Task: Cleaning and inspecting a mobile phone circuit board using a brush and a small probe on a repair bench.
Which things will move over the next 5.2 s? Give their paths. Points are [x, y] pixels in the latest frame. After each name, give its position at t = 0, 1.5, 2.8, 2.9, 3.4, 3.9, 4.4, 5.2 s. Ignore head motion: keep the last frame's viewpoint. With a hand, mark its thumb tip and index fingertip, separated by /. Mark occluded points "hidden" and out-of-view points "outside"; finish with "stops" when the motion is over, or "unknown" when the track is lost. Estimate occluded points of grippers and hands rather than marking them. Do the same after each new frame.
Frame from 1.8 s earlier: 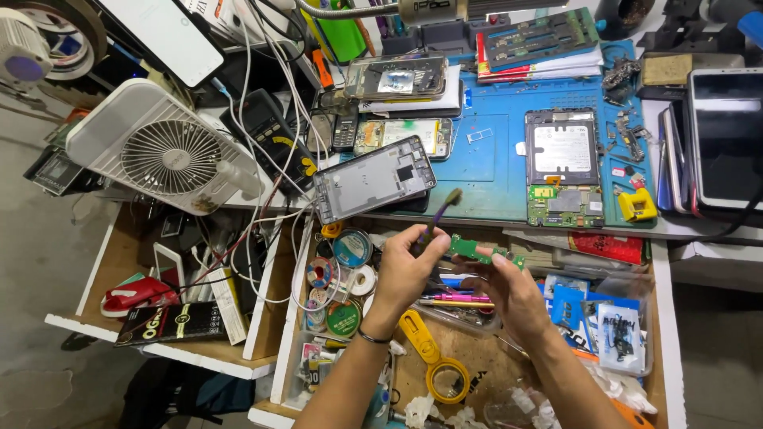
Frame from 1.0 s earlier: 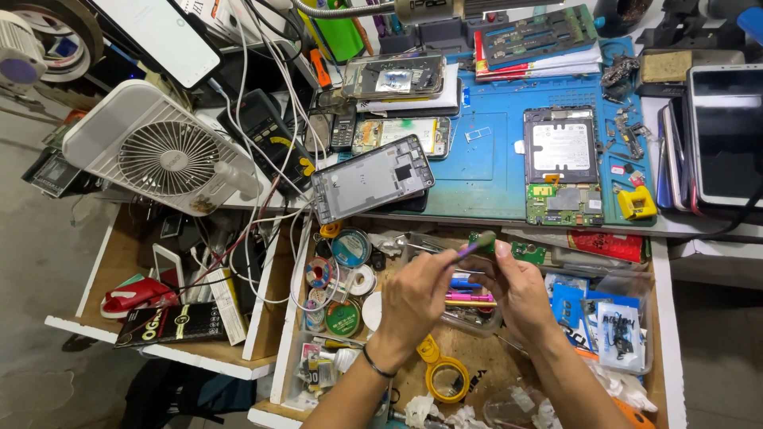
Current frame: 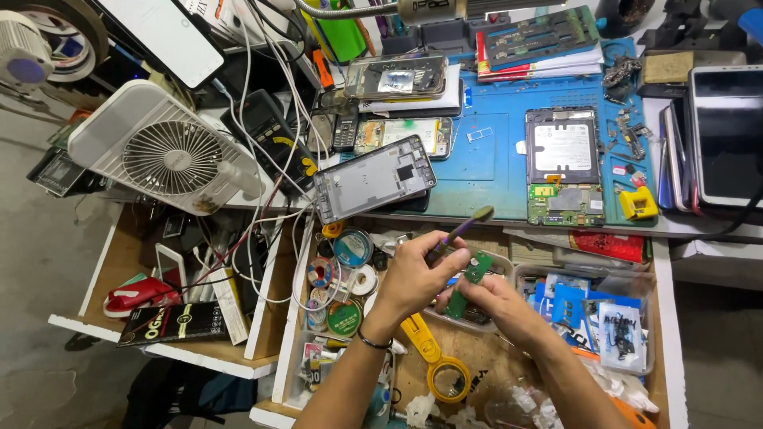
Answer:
purple toothbrush: [457, 234] [427, 239] [451, 257] [459, 263] [451, 252] [456, 262] [426, 238] [449, 242]
small green circuit board: [467, 284] [488, 266] [475, 247] [473, 249] [472, 247] [481, 242] stops
left hand: [473, 263]/[469, 253] [428, 250]/[430, 248] [442, 271]/[443, 261] [448, 274]/[449, 269] [444, 264]/[445, 265] [447, 271]/[447, 270] [446, 264]/[425, 244] [476, 257]/[471, 265]
right hand: [460, 283]/[444, 298] [499, 249]/[484, 225] [499, 245]/[474, 246] [501, 248]/[475, 249] [494, 246]/[469, 245] [507, 244]/[483, 244] [506, 245]/[481, 243] [486, 254]/[477, 254]

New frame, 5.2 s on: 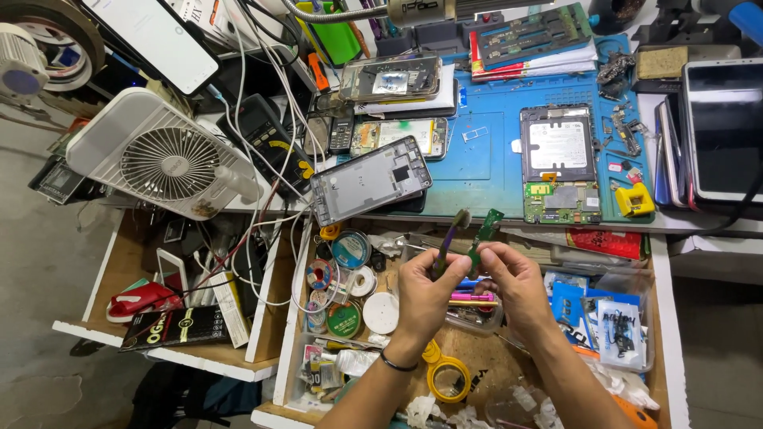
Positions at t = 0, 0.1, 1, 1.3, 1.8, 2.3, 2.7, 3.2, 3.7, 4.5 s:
purple toothbrush: [447, 242] [451, 244] [451, 253] [462, 260] [420, 241] [427, 226] [424, 213] [443, 210] [475, 260] [449, 240]
small green circuit board: [483, 242] [486, 241] [485, 250] [486, 250] [473, 248] [457, 254] [461, 254] [487, 250] [497, 246] [495, 249]
left hand: [474, 256]/[469, 264] [482, 260]/[477, 266] [439, 264]/[450, 246] [452, 271]/[461, 254] [412, 256]/[419, 241] [441, 242]/[438, 240] [446, 229]/[446, 233] [481, 230]/[479, 236] [464, 272]/[475, 255] [440, 253]/[450, 235]
right hand: [485, 253]/[476, 253] [480, 252]/[471, 255] [494, 251]/[490, 269] [492, 253]/[489, 266] [474, 260]/[468, 277] [461, 272]/[456, 286] [473, 267]/[463, 257] [492, 273]/[463, 231] [498, 272]/[483, 234] [497, 281]/[470, 231]

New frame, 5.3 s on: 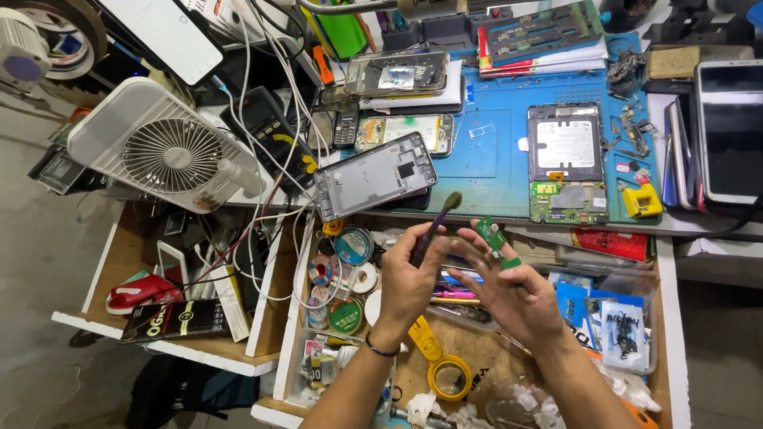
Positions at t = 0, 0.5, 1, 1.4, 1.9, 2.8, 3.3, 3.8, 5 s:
purple toothbrush: [433, 228] [447, 210] [454, 251] [454, 253] [451, 247] [395, 214] [424, 236] [449, 264] [467, 259]
small green circuit board: [498, 245] [476, 239] [483, 224] [480, 225] [481, 226] [455, 246] [476, 251] [491, 254] [494, 261]
left hand: [447, 241]/[445, 232] [466, 224]/[462, 231] [446, 265]/[450, 258] [450, 268]/[452, 259] [444, 261]/[446, 253] [409, 226]/[411, 226] [446, 255]/[440, 261] [467, 277]/[465, 290] [457, 270]/[462, 261]
right hand: [503, 282]/[475, 224] [491, 270]/[471, 240] [502, 250]/[480, 263] [501, 251]/[480, 268] [502, 252]/[486, 267] [486, 260]/[484, 286] [495, 250]/[491, 269] [495, 249]/[492, 267] [497, 264]/[471, 235]

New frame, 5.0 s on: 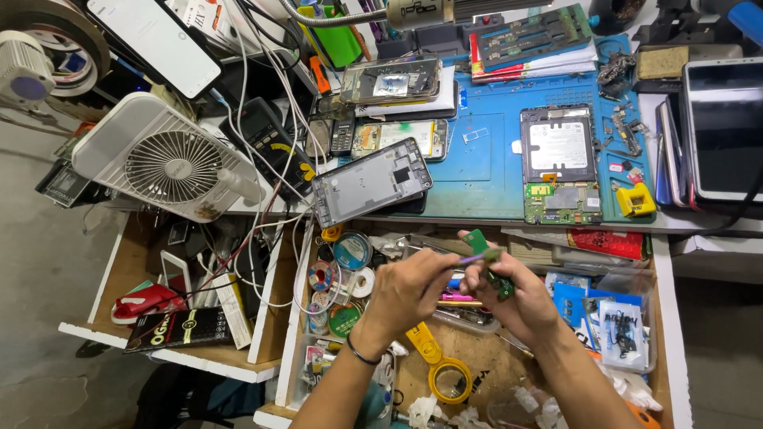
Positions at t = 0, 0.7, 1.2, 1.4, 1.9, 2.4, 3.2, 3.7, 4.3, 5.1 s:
purple toothbrush: [463, 261] [462, 263] [464, 263] [455, 253] [447, 225] [421, 213] [436, 239] [441, 233] [455, 257] [473, 270]
small green circuit board: [490, 263] [501, 264] [498, 263] [498, 265] [467, 264] [477, 256] [500, 253] [498, 256] [504, 251] [508, 249]
left hand: [453, 273]/[459, 264] [449, 275]/[456, 265] [452, 274]/[459, 263] [443, 268]/[452, 253] [472, 243]/[451, 240] [451, 229]/[439, 208] [427, 254]/[435, 250] [433, 246]/[440, 238] [445, 270]/[447, 256] [460, 283]/[464, 267]
right hand: [494, 266]/[467, 237] [506, 266]/[476, 233] [504, 266]/[474, 232] [503, 269]/[473, 233] [466, 280]/[451, 241] [523, 259]/[472, 223] [510, 273]/[471, 225] [506, 276]/[467, 228] [521, 243]/[477, 220] [540, 240]/[479, 220]

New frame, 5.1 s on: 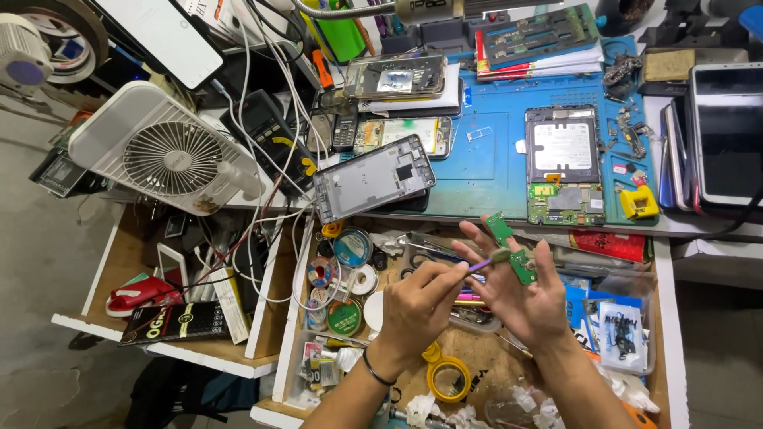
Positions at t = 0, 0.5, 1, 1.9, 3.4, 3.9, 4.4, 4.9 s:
purple toothbrush: [475, 268] [489, 270] [486, 272] [478, 259] [473, 256] [469, 254] [456, 242] [491, 279]
left hand: [461, 281]/[466, 265] [477, 282]/[482, 264] [473, 283]/[478, 267] [470, 272]/[472, 257] [463, 271]/[467, 257] [459, 268]/[464, 253] [447, 256]/[454, 250] [473, 288]/[483, 279]
right hand: [542, 239]/[481, 218] [534, 241]/[477, 222] [538, 244]/[472, 224] [533, 244]/[467, 224] [538, 244]/[471, 228] [535, 241]/[470, 226] [539, 240]/[471, 222] [546, 239]/[480, 218]

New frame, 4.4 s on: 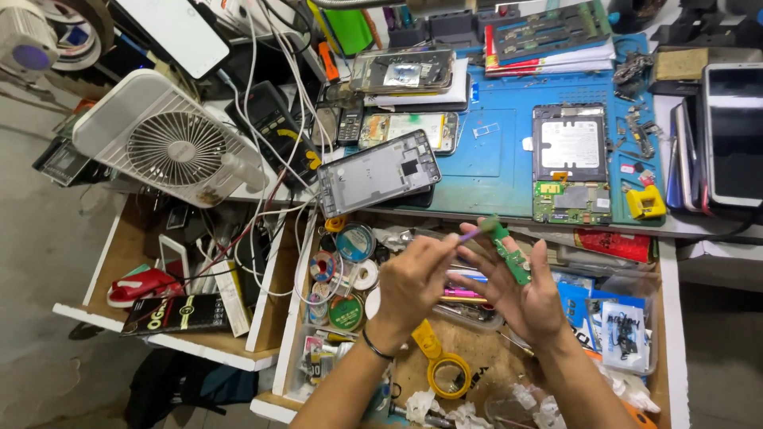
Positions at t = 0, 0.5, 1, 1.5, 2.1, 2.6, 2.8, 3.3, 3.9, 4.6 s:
purple toothbrush: [463, 240] [497, 278] [468, 255] [457, 238] [436, 221] [436, 263] [457, 277] stops
small green circuit board: [510, 251] [512, 246] [513, 247] [509, 248] [500, 252] [507, 249] [496, 258] [484, 226] [505, 249] [488, 256]
left hand: [452, 254]/[459, 247] [478, 286]/[487, 278] [456, 272]/[457, 254] [443, 256]/[452, 243] [428, 239]/[433, 225] [437, 275]/[445, 253] [459, 235]/[461, 221] [466, 258]/[468, 251] [492, 287]/[502, 280] [480, 225]/[481, 227]
right hand: [545, 240]/[477, 219] [552, 239]/[486, 216] [545, 239]/[481, 217] [544, 239]/[478, 217] [538, 244]/[471, 225] [555, 239]/[476, 222] [548, 241]/[460, 242] [544, 243]/[476, 249] [519, 244]/[483, 242] [487, 249]/[471, 273]

